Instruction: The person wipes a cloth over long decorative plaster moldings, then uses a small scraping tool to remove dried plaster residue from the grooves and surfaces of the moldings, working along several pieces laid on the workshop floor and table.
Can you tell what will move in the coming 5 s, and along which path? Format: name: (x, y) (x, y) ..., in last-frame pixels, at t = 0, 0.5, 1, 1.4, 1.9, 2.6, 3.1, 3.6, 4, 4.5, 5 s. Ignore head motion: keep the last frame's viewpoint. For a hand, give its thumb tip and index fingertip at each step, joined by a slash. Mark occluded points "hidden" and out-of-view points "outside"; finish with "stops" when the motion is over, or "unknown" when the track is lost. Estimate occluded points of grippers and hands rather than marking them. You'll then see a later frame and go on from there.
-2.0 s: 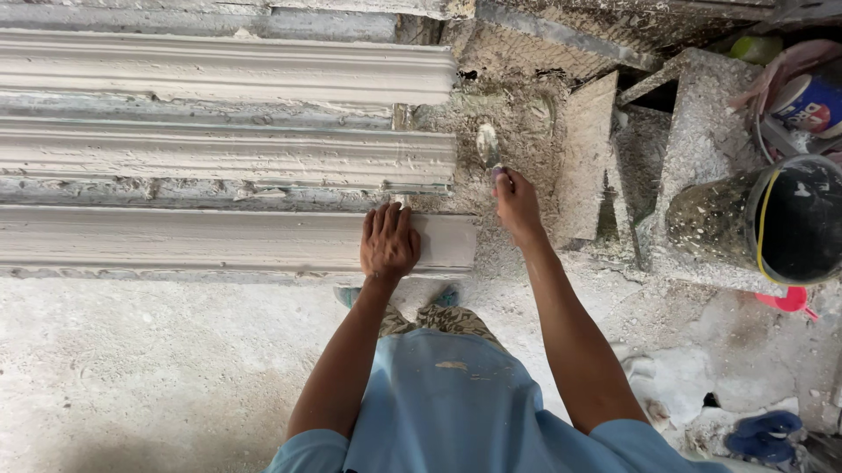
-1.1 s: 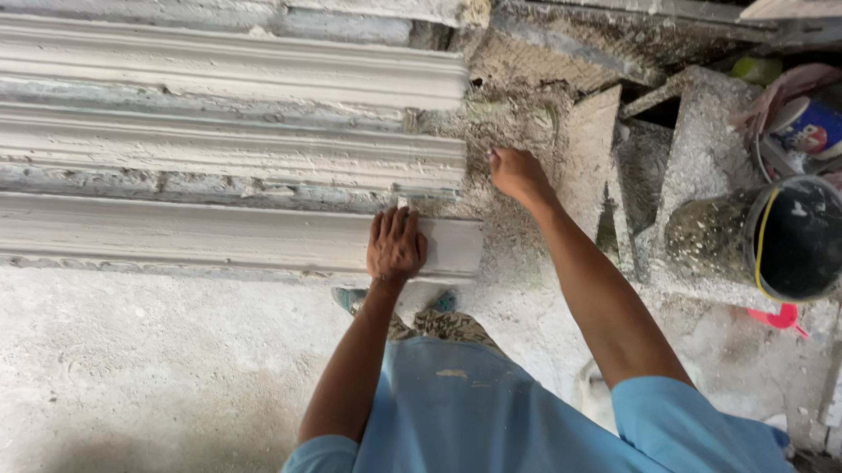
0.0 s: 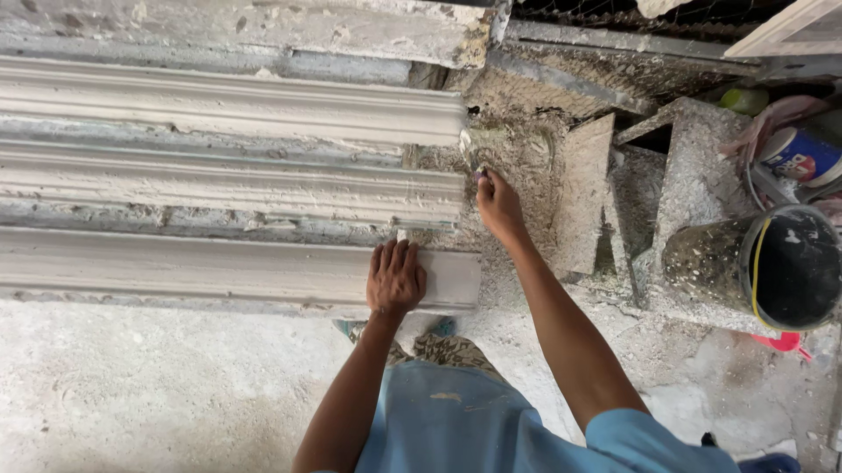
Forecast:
putty knife with purple handle: (474, 159) (471, 144) (475, 140) (474, 127) (473, 120) (527, 211) (496, 250) (322, 344) (311, 310) (292, 328) (268, 330)
left hand: (416, 265)/(413, 242) (416, 266)/(412, 243) (416, 268)/(412, 243) (416, 266)/(413, 242) (417, 267)/(413, 243) (418, 264)/(415, 242) (447, 273)/(443, 257) (330, 362)/(335, 357) (319, 312)/(329, 312) (295, 331)/(301, 335) (261, 350)/(269, 344)
right hand: (479, 175)/(476, 175) (481, 170)/(480, 173) (486, 157)/(484, 161) (485, 143)/(484, 148) (484, 132)/(482, 138) (531, 234)/(528, 225) (487, 294)/(503, 265) (424, 358)/(416, 332) (391, 357)/(388, 339) (373, 381)/(373, 362) (342, 373)/(342, 357)

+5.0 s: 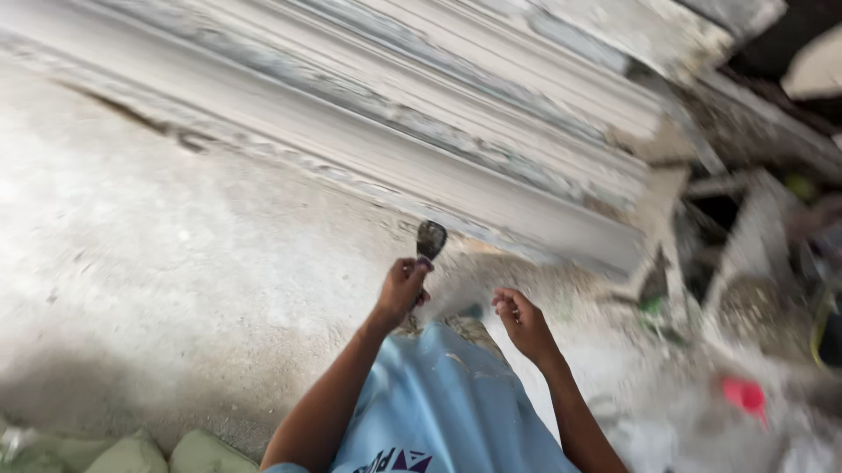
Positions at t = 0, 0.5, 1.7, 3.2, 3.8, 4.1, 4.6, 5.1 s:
putty knife with purple handle: (428, 251) (270, 258) outside outside outside outside outside outside
left hand: (422, 266)/(419, 265) (284, 280)/(280, 275) outside outside outside outside outside outside
right hand: (500, 306)/(495, 293) (380, 244)/(370, 236) outside outside outside outside outside outside

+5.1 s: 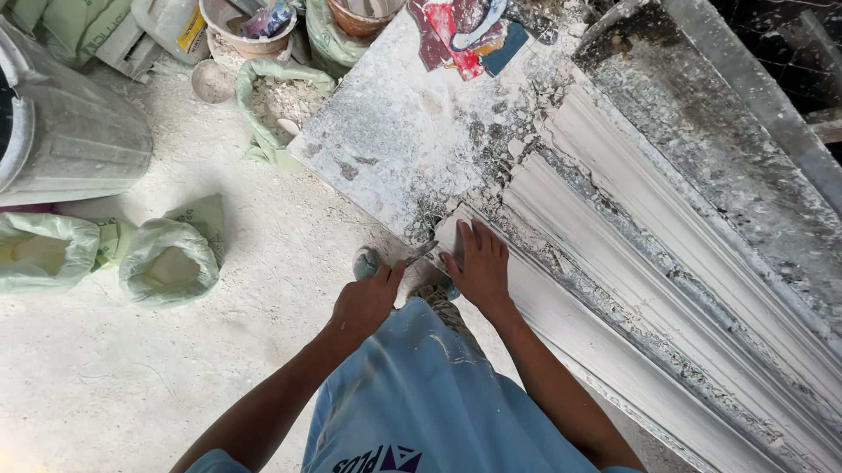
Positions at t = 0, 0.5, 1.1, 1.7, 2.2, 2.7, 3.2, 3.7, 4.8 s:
putty knife with purple handle: (416, 256) (422, 254) (419, 246) (403, 235) (396, 242) (395, 241) (394, 236) (395, 237) (434, 231)
left hand: (388, 289)/(397, 260) (406, 287)/(405, 266) (403, 271)/(400, 259) (400, 261)/(394, 248) (392, 268)/(386, 253) (391, 266)/(386, 252) (391, 264)/(384, 247) (389, 263)/(384, 245) (423, 249)/(419, 241)
right hand: (445, 256)/(463, 222) (446, 256)/(464, 222) (447, 253)/(464, 218) (444, 233)/(443, 214) (436, 211)/(440, 206) (451, 195)/(471, 202) (428, 216)/(445, 214) (444, 216)/(452, 231) (447, 252)/(452, 248)

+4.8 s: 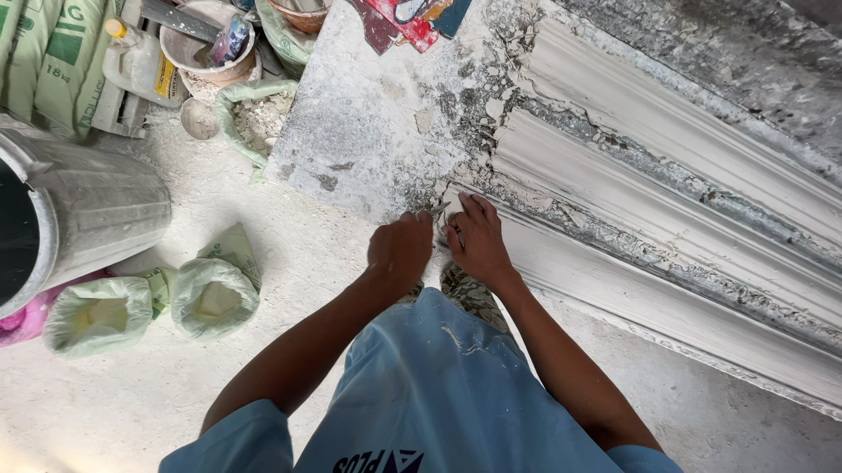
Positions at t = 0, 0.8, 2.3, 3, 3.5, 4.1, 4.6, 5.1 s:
putty knife with purple handle: (429, 214) (439, 206) (475, 172) (485, 169) (484, 171) (489, 163) (476, 159) (483, 163)
left hand: (422, 235)/(416, 228) (429, 229)/(423, 224) (464, 200)/(459, 190) (482, 200)/(475, 191) (474, 198)/(469, 187) (485, 196)/(478, 182) (470, 183)/(462, 179) (465, 200)/(462, 188)
right hand: (449, 231)/(453, 225) (451, 228)/(455, 223) (501, 165)/(509, 129) (501, 167)/(513, 131) (503, 157)/(488, 139) (494, 139)/(480, 140) (474, 126)/(481, 135) (499, 136)/(498, 143)

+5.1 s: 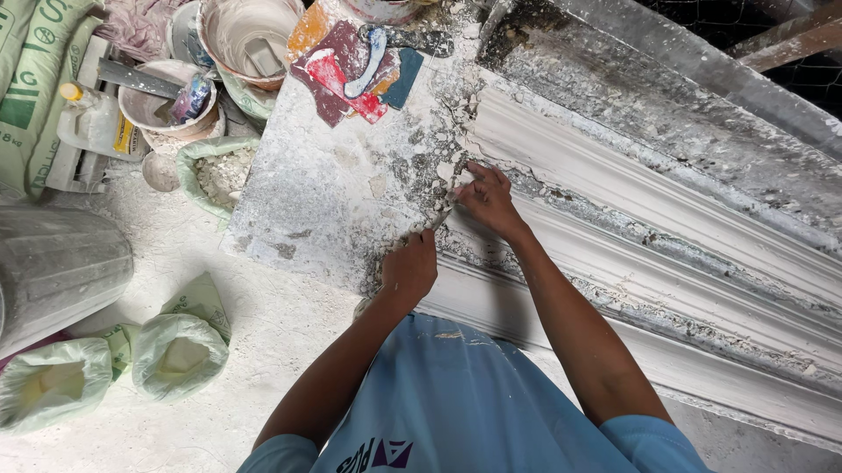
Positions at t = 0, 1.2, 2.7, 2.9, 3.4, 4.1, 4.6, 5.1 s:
putty knife with purple handle: (441, 218) (442, 211) (450, 204) (446, 205) (446, 209) (429, 209) (418, 208) (421, 208)
small gray scraping piece: hidden hidden (469, 194) (474, 195) (480, 210) (469, 231) stops
left hand: (426, 254)/(422, 242) (430, 232)/(427, 227) (440, 227)/(436, 222) (434, 225)/(431, 220) (432, 236)/(429, 228) (457, 240)/(446, 238) (445, 207)/(436, 204) (458, 242)/(451, 229)
right hand: (453, 194)/(453, 199) (463, 195)/(463, 182) (467, 189)/(469, 190) (468, 189)/(472, 188) (473, 215)/(478, 213) (465, 234)/(467, 225) (465, 229)/(467, 226) (464, 237)/(462, 217)

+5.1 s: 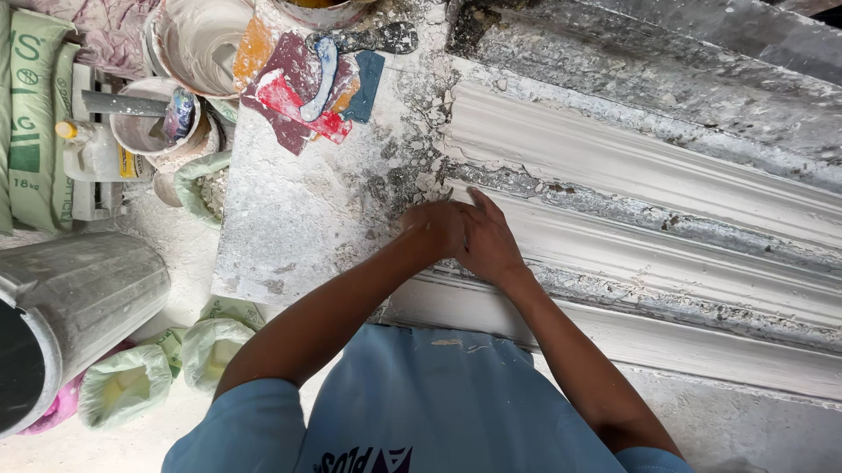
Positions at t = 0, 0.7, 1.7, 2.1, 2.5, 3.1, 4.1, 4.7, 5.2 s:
putty knife with purple handle: (409, 213) (414, 214) (418, 197) (380, 245) (386, 230) (244, 207) (337, 200) (439, 147) (442, 153)
small gray scraping piece: (459, 228) (461, 229) (466, 218) (468, 219) (470, 219) (435, 231) (465, 243) (496, 156) hidden
left hand: (451, 248)/(444, 232) (409, 217)/(404, 214) (404, 228)/(409, 204) (364, 268)/(373, 248) (377, 250)/(385, 232) (259, 227)/(250, 208) (344, 219)/(336, 195) (429, 182)/(425, 167) (440, 185)/(432, 175)
right hand: (457, 240)/(453, 218) (456, 229)/(458, 220) (460, 221)/(464, 218) (460, 222)/(466, 219) (462, 221)/(467, 218) (421, 230)/(417, 212) (455, 239)/(449, 227) (486, 156)/(483, 136) (478, 142)/(463, 109)

